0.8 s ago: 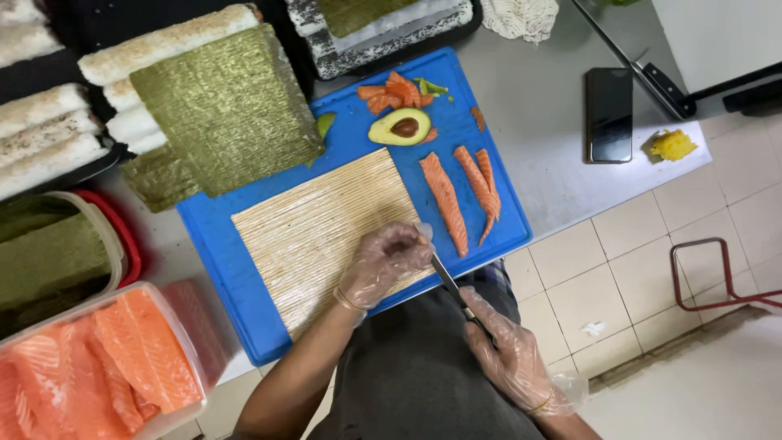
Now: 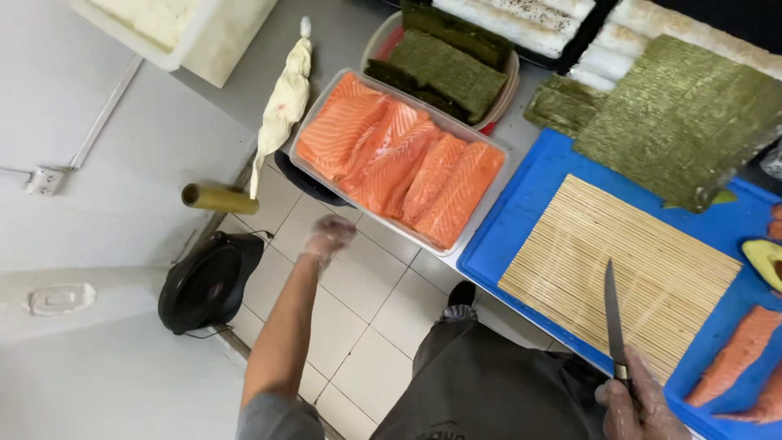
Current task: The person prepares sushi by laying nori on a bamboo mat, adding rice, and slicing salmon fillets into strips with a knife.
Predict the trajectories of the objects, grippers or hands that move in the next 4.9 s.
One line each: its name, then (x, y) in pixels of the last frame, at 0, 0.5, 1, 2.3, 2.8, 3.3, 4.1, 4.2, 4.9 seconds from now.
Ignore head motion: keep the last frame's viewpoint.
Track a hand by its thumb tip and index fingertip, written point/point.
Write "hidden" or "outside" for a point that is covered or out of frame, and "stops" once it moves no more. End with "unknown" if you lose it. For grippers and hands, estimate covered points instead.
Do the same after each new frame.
small knife with black handle: (616, 336) (707, 375) outside (743, 368) (744, 355) (727, 352) (709, 369) (709, 365) (700, 395)
wide salmon strip: (737, 354) (737, 354) (737, 354) (737, 354) (737, 354) (742, 342) (729, 345) (728, 345) (722, 337)
left hand: (347, 239)/(334, 234) (474, 333)/(484, 330) (752, 306)/(770, 290) (766, 289)/outside (749, 290)/(770, 289) (756, 320)/(747, 314) (737, 336)/(750, 327) (727, 346)/(743, 330) (720, 379)/(718, 370)
right hand: (617, 387)/(633, 346) (683, 419)/(715, 396) outside (710, 398)/(741, 375) (707, 392)/(737, 366) (696, 388)/(726, 361) (667, 410)/(712, 386) (669, 409)/(707, 380) (662, 432)/(700, 401)

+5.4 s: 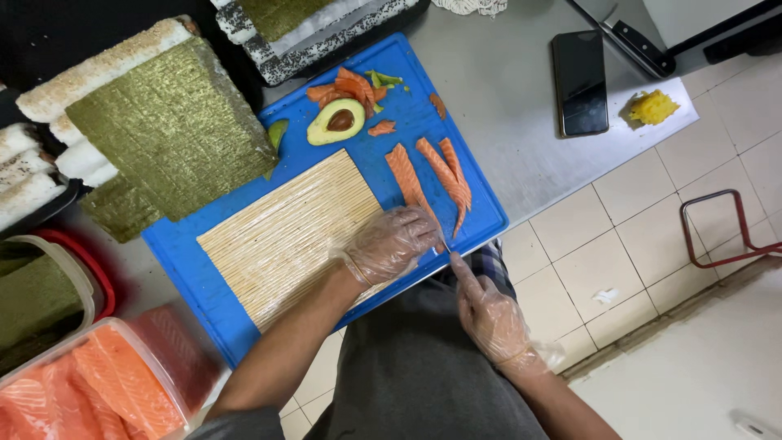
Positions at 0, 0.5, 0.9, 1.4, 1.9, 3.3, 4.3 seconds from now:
small knife with black handle: (448, 248) (489, 282) (501, 254) (495, 191) (455, 177) (451, 178) (448, 174)
wide salmon strip: (412, 193) (416, 197) (415, 204) (416, 214) stops
left hand: (427, 244)/(439, 244) (440, 268)/(454, 252) (393, 189)/(412, 175) (427, 169)/(430, 143) (443, 172)/(443, 161) (410, 140)/(412, 118) (423, 156)/(424, 152)
right hand: (463, 291)/(453, 256) (501, 332)/(501, 297) (508, 299)/(512, 267) (487, 229)/(499, 209) (449, 221)/(467, 198) (460, 224)/(454, 189) (458, 220)/(449, 187)

